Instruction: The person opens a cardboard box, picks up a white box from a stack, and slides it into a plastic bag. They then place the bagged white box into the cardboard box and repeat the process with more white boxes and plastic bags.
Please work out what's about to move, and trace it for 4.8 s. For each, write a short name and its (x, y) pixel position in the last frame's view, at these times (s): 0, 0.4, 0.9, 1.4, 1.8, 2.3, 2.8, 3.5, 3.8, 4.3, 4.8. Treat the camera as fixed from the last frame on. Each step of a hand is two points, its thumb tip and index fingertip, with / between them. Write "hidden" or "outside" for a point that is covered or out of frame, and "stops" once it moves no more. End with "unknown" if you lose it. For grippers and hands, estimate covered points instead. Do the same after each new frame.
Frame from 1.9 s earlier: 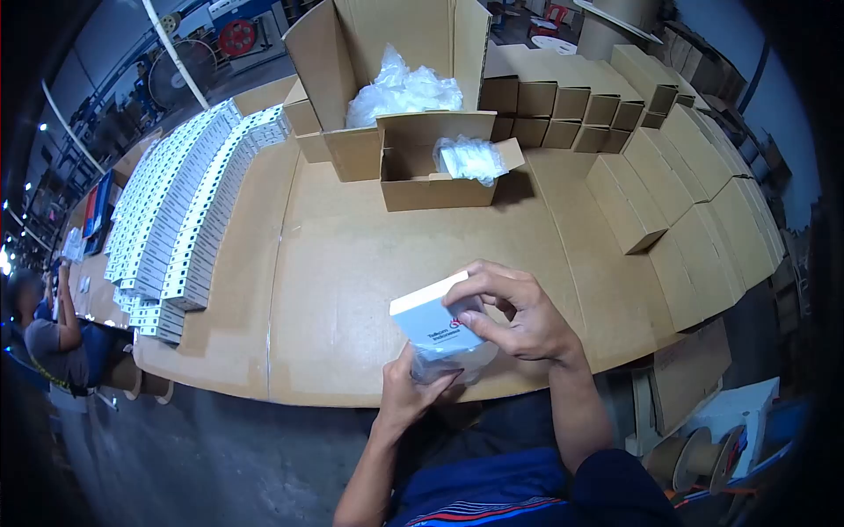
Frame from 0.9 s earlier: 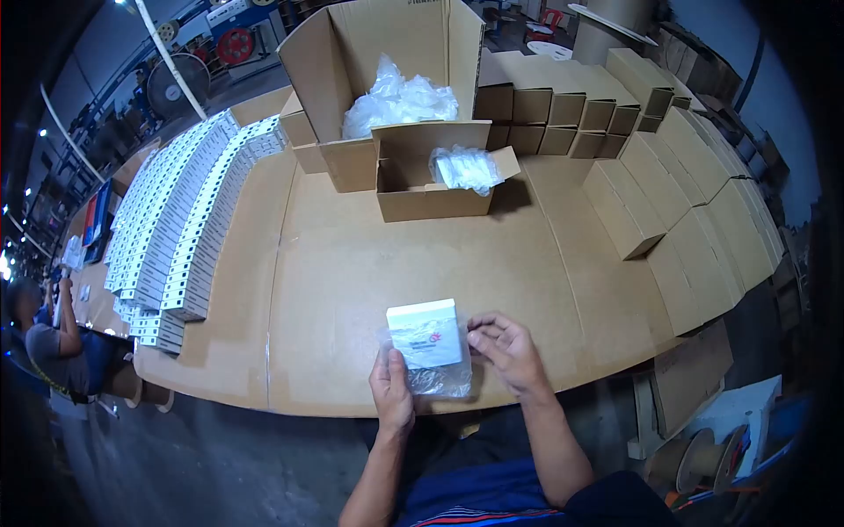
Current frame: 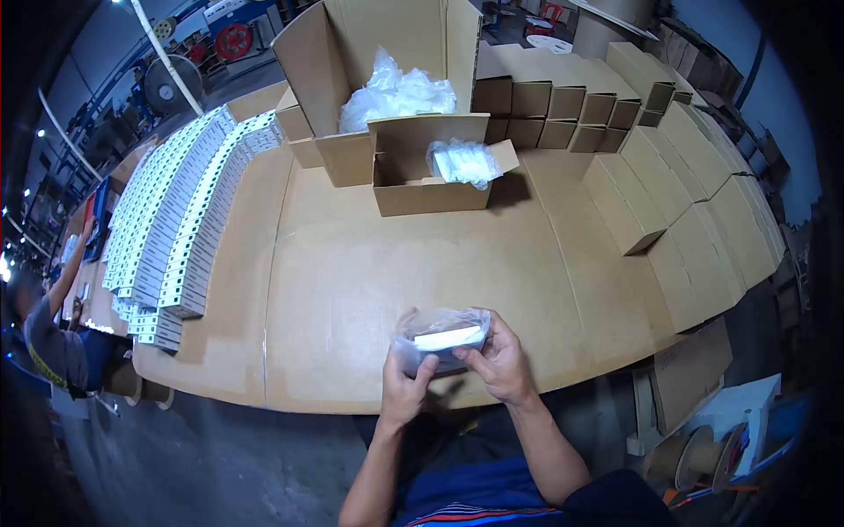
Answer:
small white product box: (446, 344) (442, 343) (441, 350) (452, 346) (445, 330) (445, 150) (435, 157) (428, 171) stops
clear plastic bag: (442, 337) (438, 344) (437, 348) (445, 352) (439, 335) (442, 144) (432, 151) (427, 167) stops
left hand: (432, 351)/(414, 314) (416, 344)/(429, 345) (395, 333)/(403, 342) (438, 356)/(438, 339) (433, 334)/(433, 318) (426, 204)/(415, 173) (411, 215)/(419, 188) (414, 224)/(409, 184) (296, 207)/(292, 190) (259, 144)/(251, 127) (253, 150)/(251, 142)
right hand: (453, 350)/(460, 314) (471, 337)/(468, 328) (457, 360)/(453, 338) (467, 356)/(467, 327) (472, 337)/(469, 321) (457, 167)/(471, 162) (430, 167)/(438, 159) (426, 181)/(438, 174) (316, 188)/(312, 161) (285, 143)/(276, 110) (285, 151)/(275, 111)

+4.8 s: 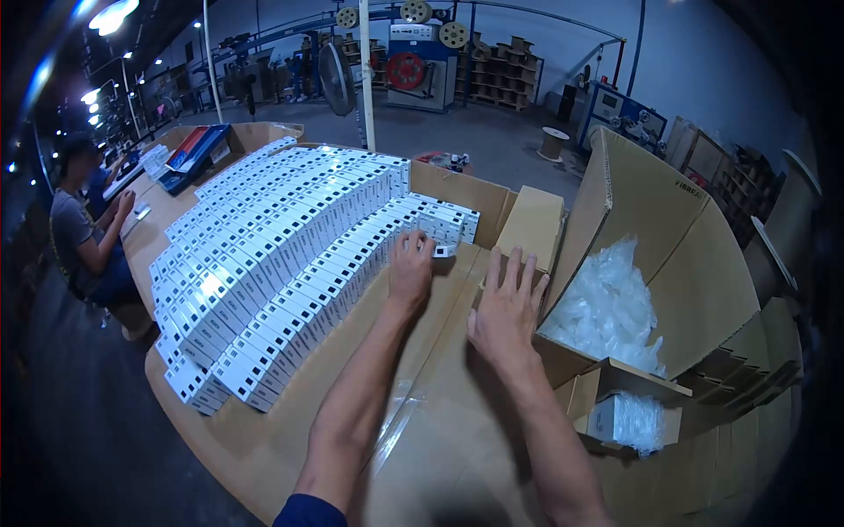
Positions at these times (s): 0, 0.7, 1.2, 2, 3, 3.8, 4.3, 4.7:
small white product box: (437, 245) (614, 388) (688, 307) (667, 460) outside outside outside outside
clear plastic bag: hidden hidden (621, 285) (634, 476) outside outside outside outside
left hand: (427, 256)/(429, 243) (588, 410)/(598, 393) (613, 284)/(616, 273) (634, 489)/(631, 474) outside outside outside outside
right hand: (485, 310)/(503, 251) (618, 391)/(603, 390) (676, 324)/(678, 301) (649, 486)/(646, 476) outside outside outside outside

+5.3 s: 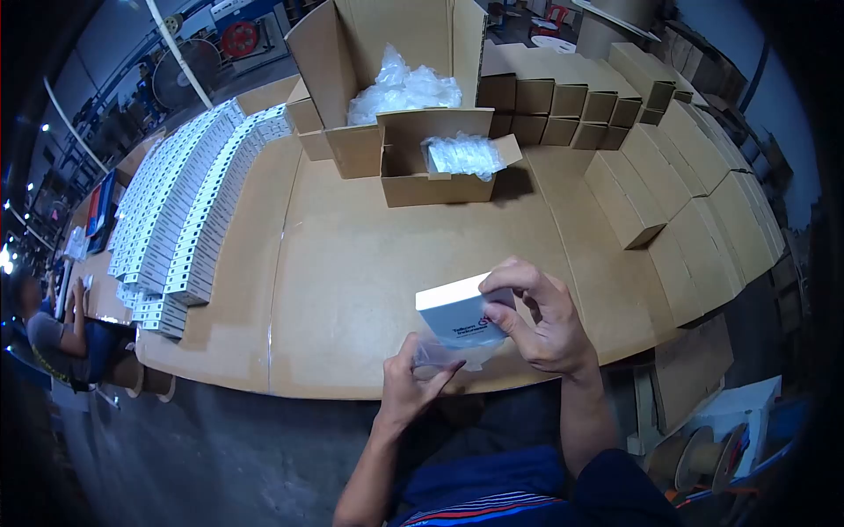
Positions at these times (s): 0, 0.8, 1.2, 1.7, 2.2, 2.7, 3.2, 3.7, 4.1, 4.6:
small white product box: (462, 312) (457, 317) (440, 323) (450, 334) (454, 338) (457, 334) (457, 336) (452, 328) (453, 334) (455, 327)
clear plastic bag: (455, 353) (457, 351) (443, 352) (449, 334) (451, 339) (456, 331) (454, 334) (446, 330) (448, 338) (449, 331)
left hand: (458, 361)/(438, 337) (449, 351)/(443, 329) (406, 331)/(424, 318) (404, 332)/(413, 302) (411, 332)/(414, 302) (408, 328)/(412, 299) (440, 334)/(449, 323) (420, 317)/(436, 320) (404, 316)/(419, 314) (441, 337)/(440, 320)
right hand: (484, 311)/(485, 291) (473, 298)/(485, 285) (475, 323)/(476, 310) (485, 322)/(481, 305) (485, 318)/(475, 314) (494, 307)/(488, 286) (470, 345)/(468, 325) (467, 352)/(462, 335) (469, 344)/(473, 320) (475, 333)/(477, 311)

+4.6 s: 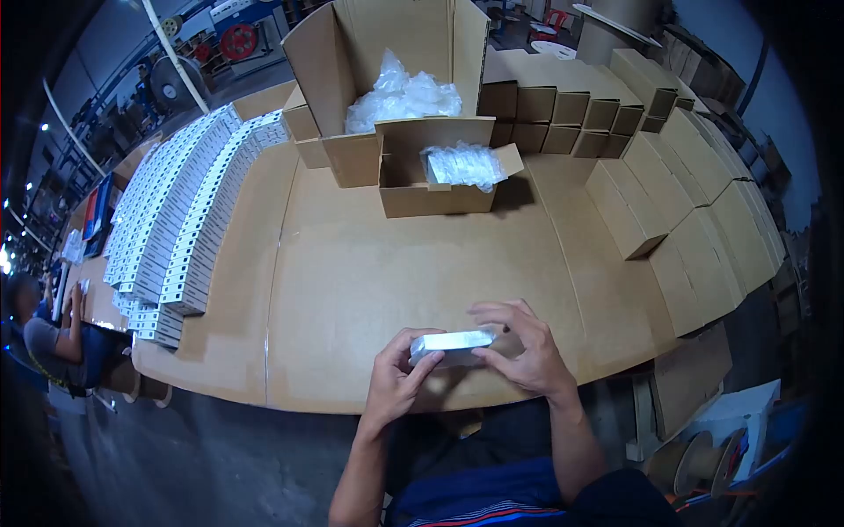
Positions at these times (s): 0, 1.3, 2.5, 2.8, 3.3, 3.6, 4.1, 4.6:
small white product box: (455, 344) (427, 166) stops
clear plastic bag: (450, 348) (423, 162) (426, 168) stops
small white product box: hidden hidden (264, 129) (265, 128) (259, 135) (249, 161) (422, 54) (426, 37)
left hand: (441, 354)/(440, 336) (390, 227)/(376, 184) (266, 145)/(255, 128) (270, 134)/(268, 119) (255, 149)/(251, 140) (253, 190)/(240, 182) (375, 79)/(365, 78) (389, 62)/(385, 64)
right hand: (476, 351)/(478, 330) (427, 177)/(433, 169) (289, 136)/(287, 106) (293, 144)/(288, 108) (296, 147)/(289, 109) (267, 157)/(267, 118) (419, 79)/(406, 72) (406, 60)/(412, 48)

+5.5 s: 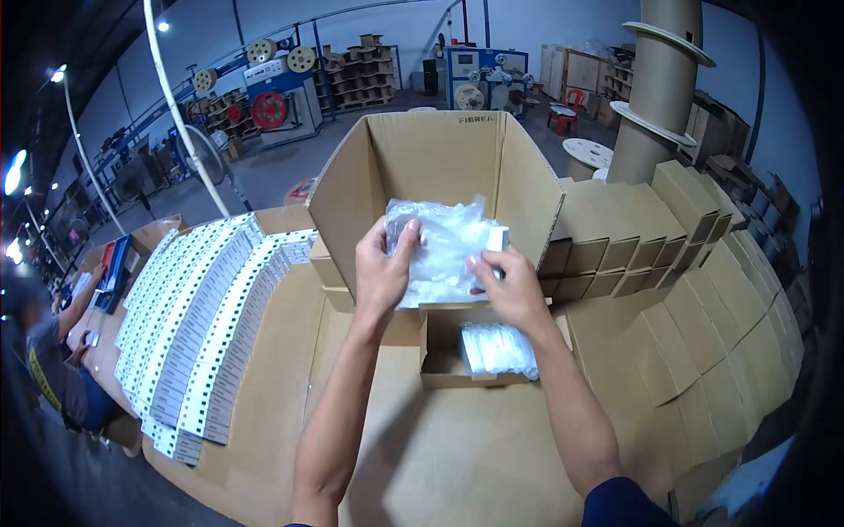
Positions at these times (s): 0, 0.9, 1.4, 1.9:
small white product box: (489, 245) (515, 518) outside (547, 517)
clear plastic bag: (438, 240) outside outside outside
left hand: (417, 227)/(417, 229) outside outside/(492, 526) outside/(458, 516)
right hand: (470, 257)/(476, 274) outside outside outside

